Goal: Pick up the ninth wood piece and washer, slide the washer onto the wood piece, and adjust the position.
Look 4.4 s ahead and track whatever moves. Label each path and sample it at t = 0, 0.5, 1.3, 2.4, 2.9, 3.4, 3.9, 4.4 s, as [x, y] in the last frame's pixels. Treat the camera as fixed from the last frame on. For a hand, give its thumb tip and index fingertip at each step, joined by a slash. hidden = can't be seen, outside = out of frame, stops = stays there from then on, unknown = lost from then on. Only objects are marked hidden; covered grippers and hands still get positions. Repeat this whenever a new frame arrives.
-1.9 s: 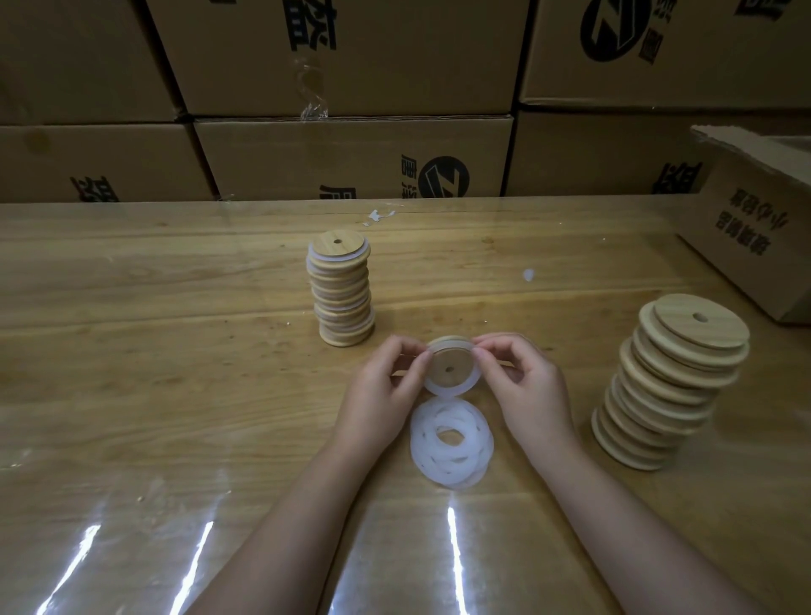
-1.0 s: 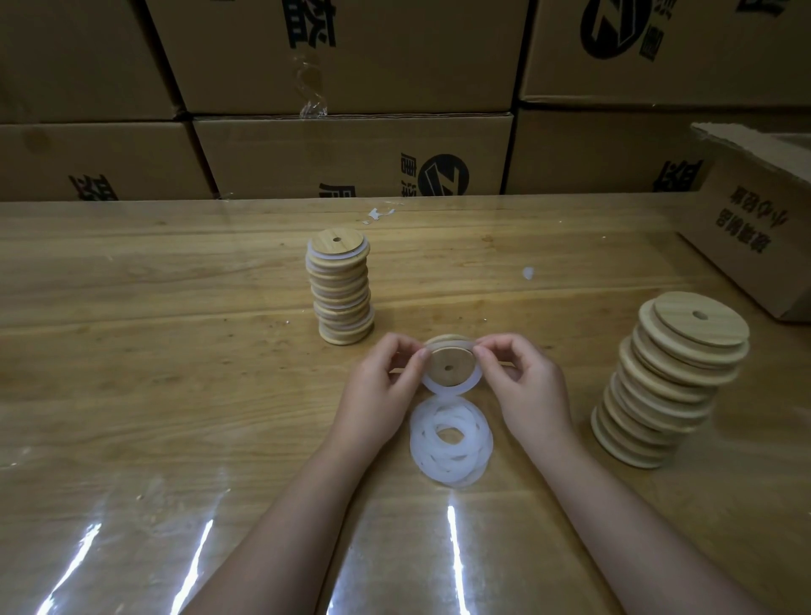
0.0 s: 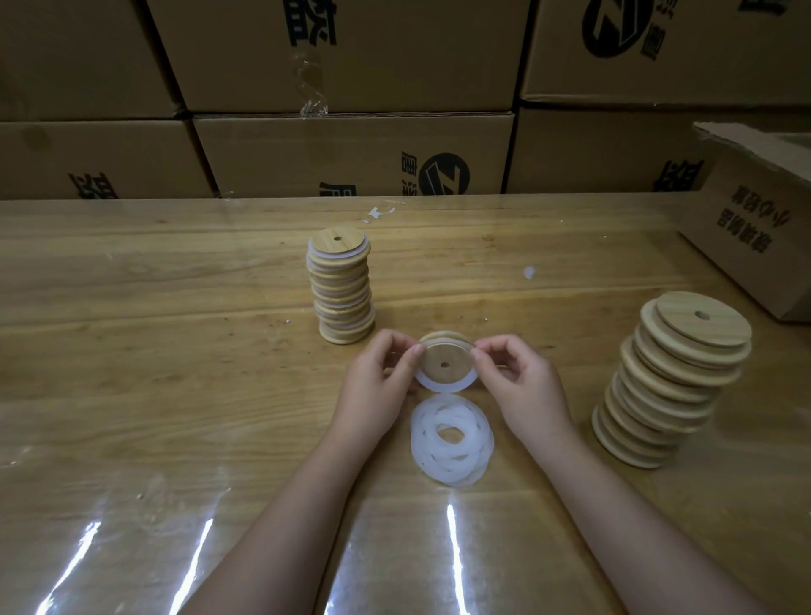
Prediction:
left hand: [421, 346]/[420, 352] [429, 353]/[436, 334] [423, 351]/[431, 341] [430, 364]/[438, 339] [424, 364]/[427, 339] [427, 365]/[429, 342] [432, 359]/[432, 336] [433, 357]/[434, 334]

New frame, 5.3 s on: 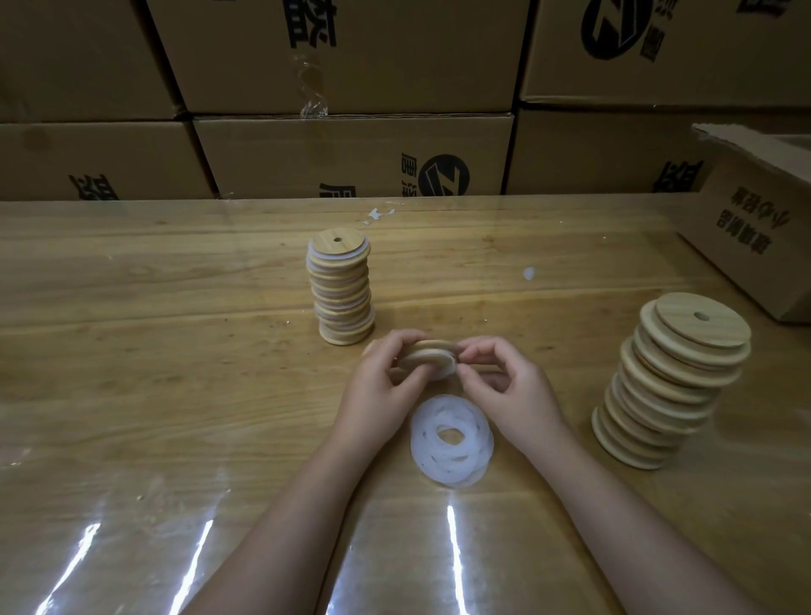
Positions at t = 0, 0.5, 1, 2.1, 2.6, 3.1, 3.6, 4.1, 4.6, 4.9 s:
round wooden lid: [430, 359] [437, 357] [442, 364] [439, 360] [440, 360] [439, 363] [442, 359] stops
left hand: [434, 364]/[433, 342] [440, 364]/[444, 343] [439, 363]/[443, 339] [434, 362]/[436, 334] [432, 360]/[434, 334] [430, 360]/[433, 332] [432, 365]/[433, 339] [421, 350]/[427, 332] [433, 358]/[428, 346] [429, 363]/[427, 335]
right hand: [458, 369]/[460, 361] [463, 369]/[462, 366] [468, 364]/[468, 359] stops

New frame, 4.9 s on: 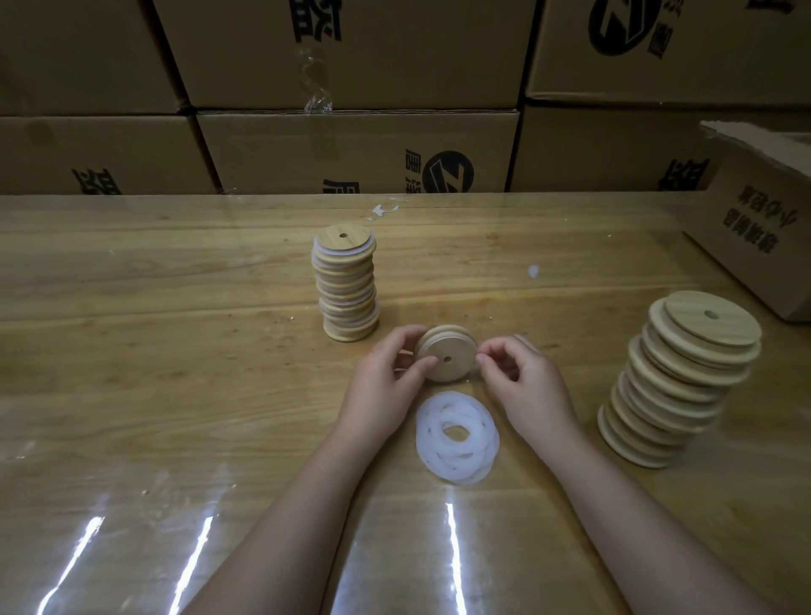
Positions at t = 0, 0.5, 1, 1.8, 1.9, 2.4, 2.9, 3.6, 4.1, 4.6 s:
round wooden lid: [447, 354] [445, 351] [439, 350] [441, 343] [439, 342] [434, 336] [433, 339] [355, 218] [337, 231] [343, 229]
translucent white washer: [447, 356] [445, 354] [439, 351] [441, 343] [439, 342] [434, 337] [433, 339] [355, 218] [337, 231] [343, 229]
left hand: [434, 360]/[433, 332] [431, 353]/[426, 335] [421, 342]/[422, 326] [424, 348]/[420, 317] [435, 364]/[422, 316] [446, 371]/[418, 310] [446, 372]/[417, 314] [376, 247]/[325, 202] [358, 242]/[304, 215] [369, 248]/[317, 208]
right hand: [478, 358]/[474, 359] [471, 364]/[473, 371] [465, 361]/[468, 348] [468, 356]/[465, 330] [466, 359]/[463, 331] [472, 358]/[462, 326] [472, 357]/[461, 327] [474, 353]/[462, 337] [472, 359]/[461, 354] [471, 360]/[458, 359]

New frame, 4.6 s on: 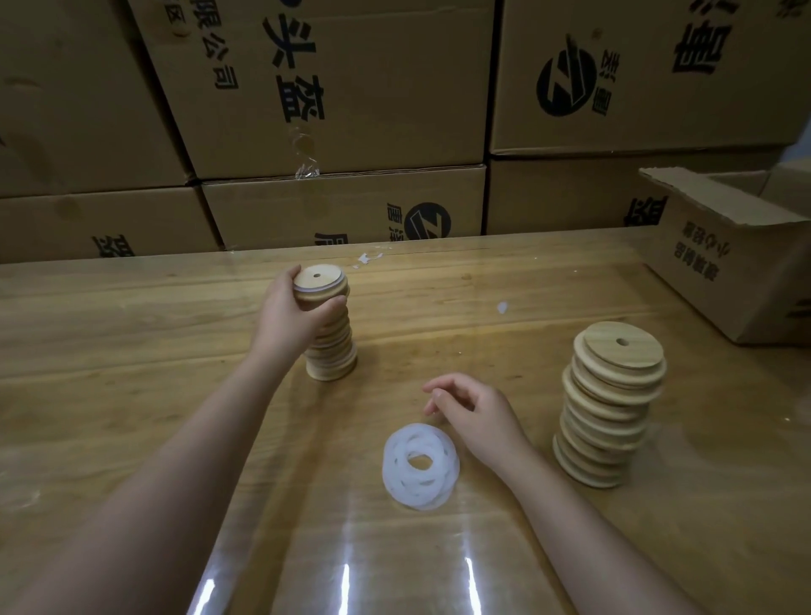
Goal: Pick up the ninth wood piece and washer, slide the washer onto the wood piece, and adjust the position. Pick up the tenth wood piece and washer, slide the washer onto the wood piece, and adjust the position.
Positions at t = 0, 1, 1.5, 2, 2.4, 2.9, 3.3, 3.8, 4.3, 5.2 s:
round wooden lid: [621, 350] [621, 350] [621, 349] [477, 332] [394, 373] [404, 375] [418, 378] [424, 377] [425, 381] [423, 384]
translucent white washer: hidden hidden hidden hidden [419, 456] [417, 443] [426, 386] [431, 390] [426, 387] [423, 391]
left hand: [343, 296]/[297, 263] [493, 367]/[486, 311] [639, 335]/[581, 325] [477, 327]/[466, 332] [391, 376]/[385, 372] [399, 380]/[393, 368] [405, 385]/[407, 362] [411, 384]/[416, 379] [406, 384]/[406, 380] [399, 378]/[402, 377]

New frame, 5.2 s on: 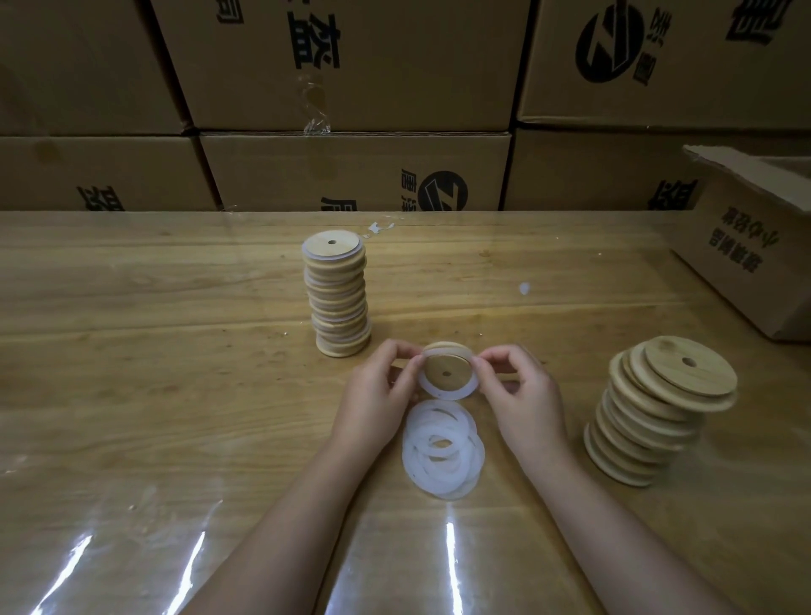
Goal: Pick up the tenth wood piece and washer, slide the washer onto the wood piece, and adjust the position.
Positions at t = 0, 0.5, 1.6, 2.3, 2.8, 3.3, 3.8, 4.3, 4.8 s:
left hand: [421, 358]/[425, 358] [421, 356]/[424, 360] [435, 362]/[437, 339] [423, 355]/[431, 349] [436, 361]/[439, 351] [440, 366]/[440, 349] [434, 360]/[437, 346] [443, 366]/[442, 354] [440, 369]/[443, 349]

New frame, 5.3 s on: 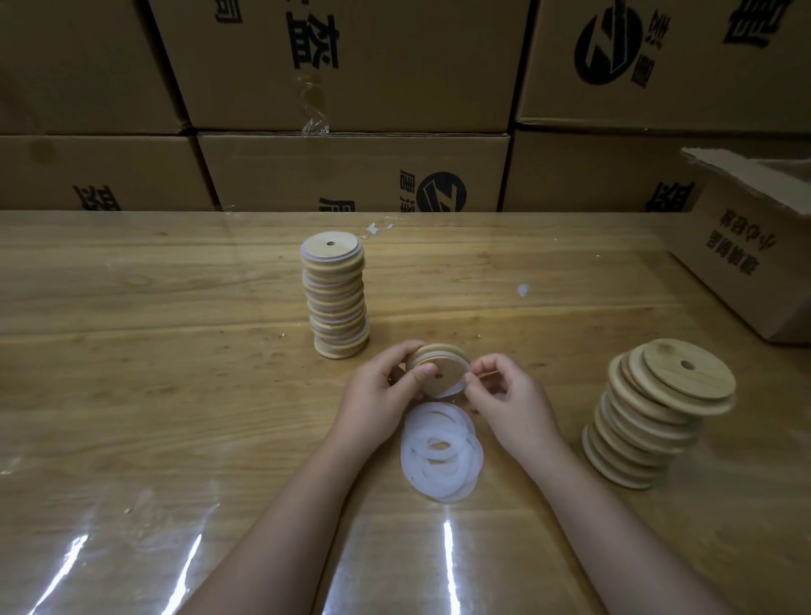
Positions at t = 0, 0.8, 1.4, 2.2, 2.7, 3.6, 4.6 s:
round wooden lid: [438, 370] [446, 366] [437, 350] [439, 362] [440, 368] [444, 370] [425, 354]
translucent white washer: [441, 375] [448, 371] [438, 353] [440, 366] [440, 371] [444, 373] [425, 357]
left hand: [434, 365]/[437, 347] [427, 370]/[426, 343] [419, 359]/[420, 338] [436, 377]/[440, 359] [436, 378]/[437, 357] [441, 373]/[439, 355] [416, 360]/[392, 327]
right hand: [462, 376]/[466, 375] [476, 368]/[477, 361] [465, 372]/[467, 370] [470, 369]/[469, 368] [463, 373]/[461, 372] [475, 366]/[470, 365] [473, 369]/[470, 366]

